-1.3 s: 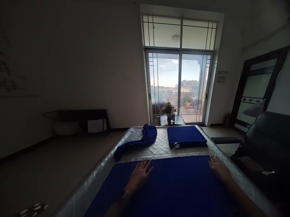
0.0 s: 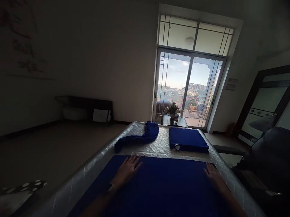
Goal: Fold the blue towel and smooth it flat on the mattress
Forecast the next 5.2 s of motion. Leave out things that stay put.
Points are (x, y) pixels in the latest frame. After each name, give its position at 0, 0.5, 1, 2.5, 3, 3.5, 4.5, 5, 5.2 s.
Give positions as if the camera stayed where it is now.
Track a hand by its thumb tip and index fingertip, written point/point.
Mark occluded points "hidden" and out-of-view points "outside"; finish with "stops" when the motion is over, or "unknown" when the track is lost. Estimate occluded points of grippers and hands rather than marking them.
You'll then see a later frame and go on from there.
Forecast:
blue towel: (159, 188) (160, 189) (158, 190) (161, 192) (158, 192) (159, 195) hidden hidden hidden
left hand: (141, 165)/(140, 157) (120, 163)/(122, 155) (150, 167)/(151, 160) (151, 179)/(155, 170) unknown

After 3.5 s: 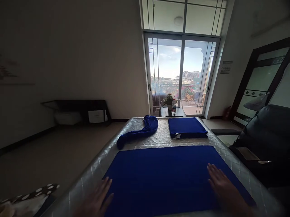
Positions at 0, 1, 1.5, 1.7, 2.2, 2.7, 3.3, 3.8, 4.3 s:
blue towel: (165, 178) hidden hidden hidden (167, 178) (167, 172) stops

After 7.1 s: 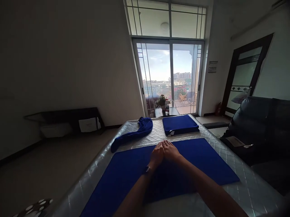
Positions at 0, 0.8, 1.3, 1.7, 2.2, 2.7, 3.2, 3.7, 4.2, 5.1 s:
blue towel: (162, 170) (161, 173) (161, 171) (162, 172) (163, 175) (161, 173) (161, 170) (163, 162) (163, 157) (163, 156)
left hand: (162, 149)/(166, 143) (163, 152)/(164, 146) (155, 152)/(156, 146) (131, 154)/(131, 149) (121, 156)/(122, 150) (122, 156)/(122, 150) (158, 148)/(158, 142) (164, 153)/(167, 147) (165, 154)/(167, 147) (125, 155)/(129, 149)
right hand: (162, 150)/(161, 143) (163, 153)/(163, 146) (181, 147)/(181, 141) (196, 143)/(196, 139) (199, 143)/(198, 138) (199, 143)/(198, 138) (168, 149)/(168, 141) (164, 156)/(162, 146) (164, 155)/(161, 145) (196, 145)/(193, 141)

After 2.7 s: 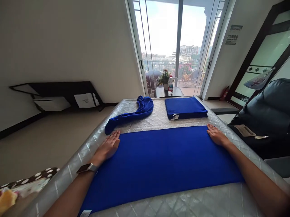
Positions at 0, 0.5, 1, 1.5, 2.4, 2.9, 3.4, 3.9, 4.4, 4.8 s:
blue towel: (163, 160) (164, 160) (166, 151) (166, 145) (166, 143) (166, 145) (164, 145) (168, 149) (166, 154) (164, 159)
left hand: (119, 139)/(118, 132) (161, 135)/(161, 127) (168, 141)/(171, 133) (169, 141)/(171, 133) (122, 139)/(127, 132) unknown
right hand: (208, 131)/(207, 125) (173, 138)/(173, 128) (167, 143)/(165, 132) (167, 143)/(163, 131) (205, 134)/(200, 129) (209, 133)/(205, 128) (209, 133)/(205, 128) (172, 140)/(170, 131) (167, 141)/(167, 132) (169, 140)/(168, 131)

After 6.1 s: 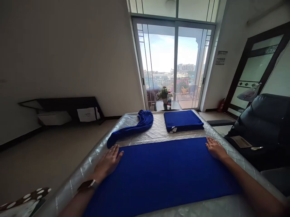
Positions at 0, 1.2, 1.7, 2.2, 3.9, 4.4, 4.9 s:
left hand: (122, 153)/(120, 146) (156, 166)/(154, 155) (111, 177)/(110, 163) (151, 179)/(150, 163) unknown
right hand: (207, 143)/(207, 137) (179, 161)/(178, 150) (215, 158)/(214, 148) (190, 166)/(186, 154) (223, 170)/(219, 157) (185, 169)/(179, 156) (170, 175)/(167, 158)

